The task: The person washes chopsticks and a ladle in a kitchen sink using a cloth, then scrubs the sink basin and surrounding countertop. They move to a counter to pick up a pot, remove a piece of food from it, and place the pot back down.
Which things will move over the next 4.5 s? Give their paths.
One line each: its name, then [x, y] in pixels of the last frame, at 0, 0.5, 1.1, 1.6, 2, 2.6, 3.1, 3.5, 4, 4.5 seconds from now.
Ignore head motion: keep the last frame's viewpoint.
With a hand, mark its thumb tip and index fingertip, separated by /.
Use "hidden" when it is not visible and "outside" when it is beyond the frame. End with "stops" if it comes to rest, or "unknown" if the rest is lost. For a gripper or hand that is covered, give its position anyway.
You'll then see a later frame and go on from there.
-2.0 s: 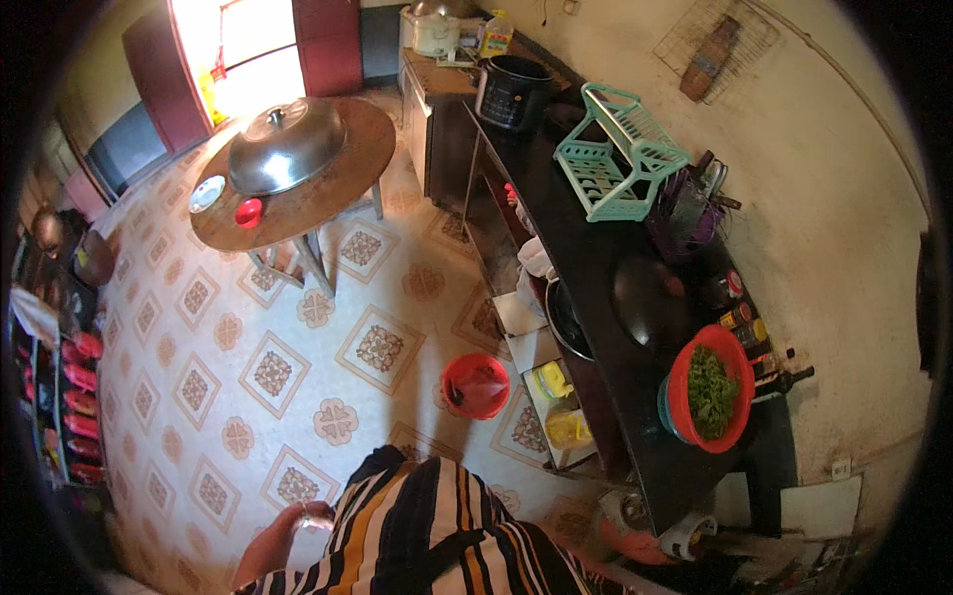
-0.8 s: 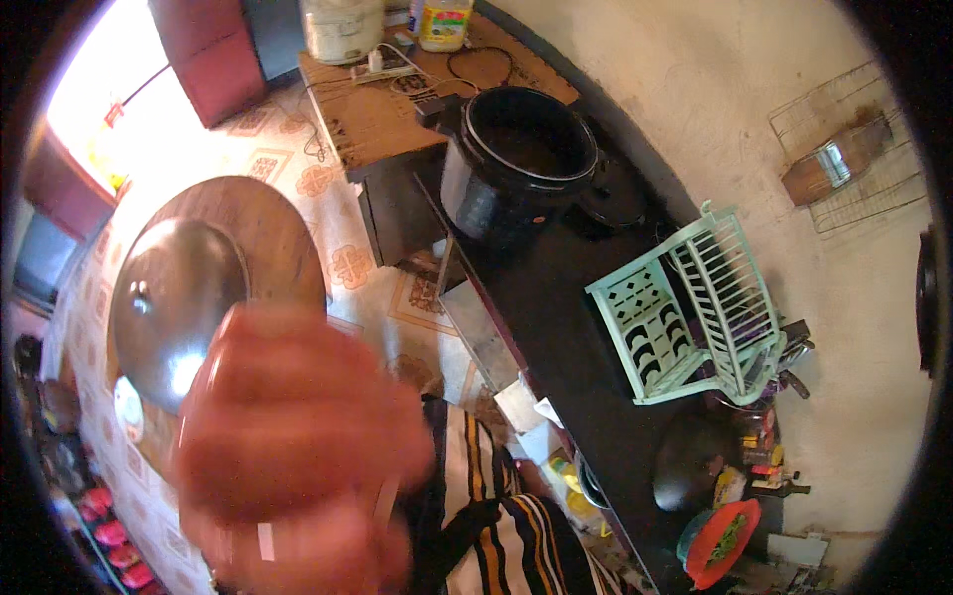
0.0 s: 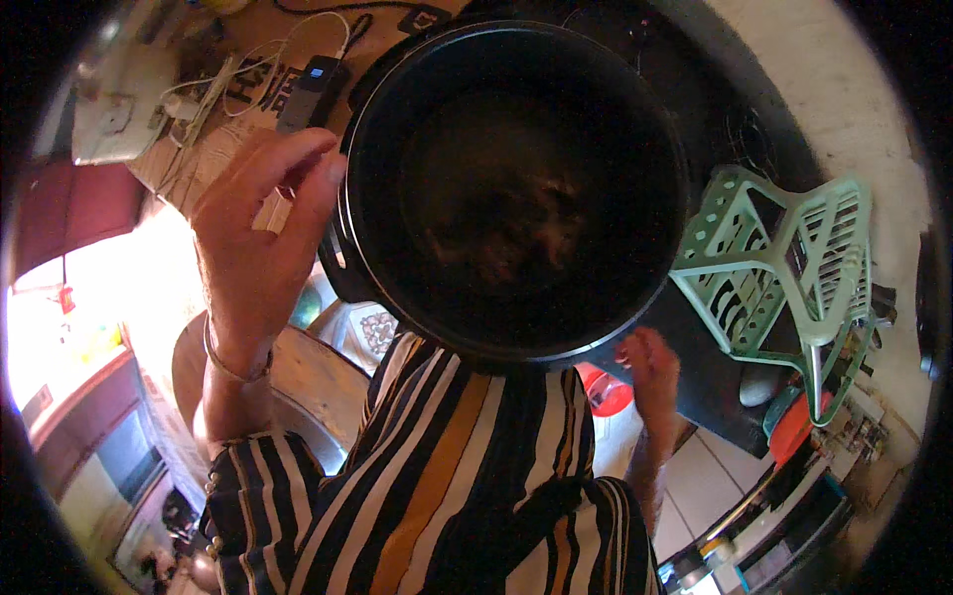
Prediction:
black inner cooker pot: [514, 193] [495, 165] [656, 221] [595, 401] [574, 256] hidden [530, 218] [304, 251] hidden hidden
left hand: [325, 166]/[327, 132] [363, 129]/[379, 75] unknown
right hand: [635, 336]/[626, 332] [634, 280]/[653, 293] [702, 344]/[679, 344] [768, 361]/[754, 346] [863, 327]/[869, 290] unknown

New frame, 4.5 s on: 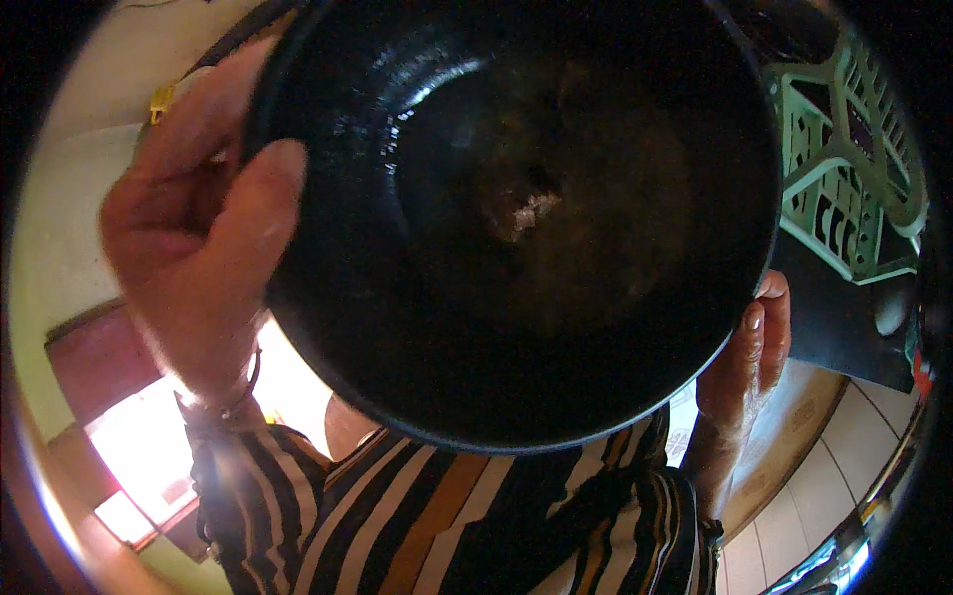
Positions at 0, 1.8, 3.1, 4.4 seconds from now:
black inner cooker pot: [514, 201] [545, 242] [564, 219] [565, 215]
left hand: [285, 167]/[295, 69] [449, 200]/[449, 152] [448, 190]/[440, 151] [450, 189]/[444, 151]
right hand: [752, 307]/[742, 282] [528, 176]/[532, 147] [594, 243]/[597, 241] [543, 224]/[536, 217]

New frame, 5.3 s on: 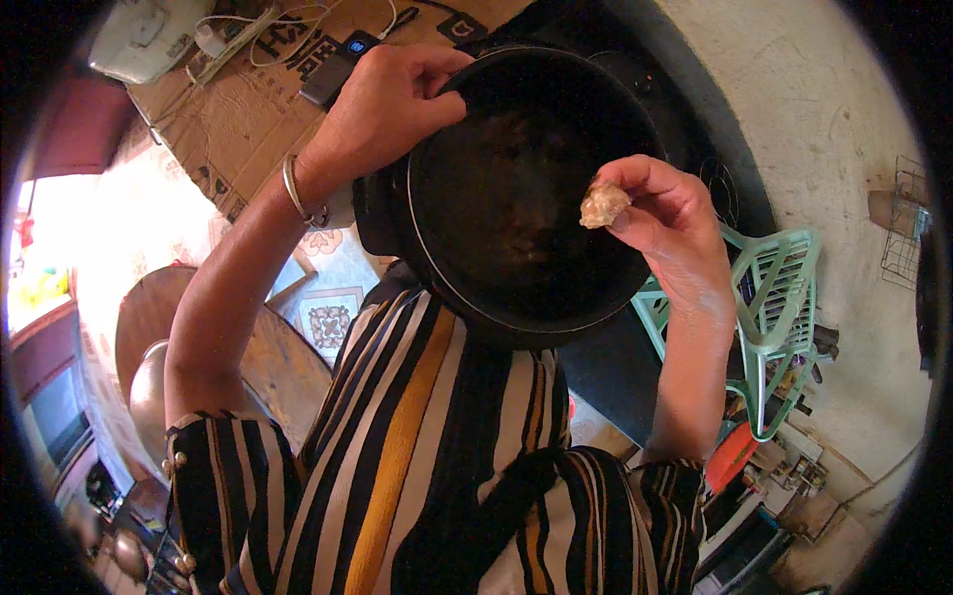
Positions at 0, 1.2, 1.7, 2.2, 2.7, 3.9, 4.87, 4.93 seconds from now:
black and gray pressure cooker lid: hidden [620, 98] [654, 111] [733, 141] [574, 192] [525, 152] [537, 155] [555, 165]
left hand: [449, 99]/[466, 70] [417, 86]/[421, 74] [308, 265]/[314, 252] [365, 239]/[372, 233] [376, 249]/[382, 246] [366, 401]/[368, 394] [400, 322]/[401, 315] [409, 318]/[410, 312]
right hand: [601, 212]/[591, 185] [643, 103]/[672, 99] [688, 109]/[686, 113] [781, 168]/[789, 143] [634, 216]/[675, 150] [570, 134]/[623, 61] [574, 133]/[651, 101] [578, 142]/[661, 117]

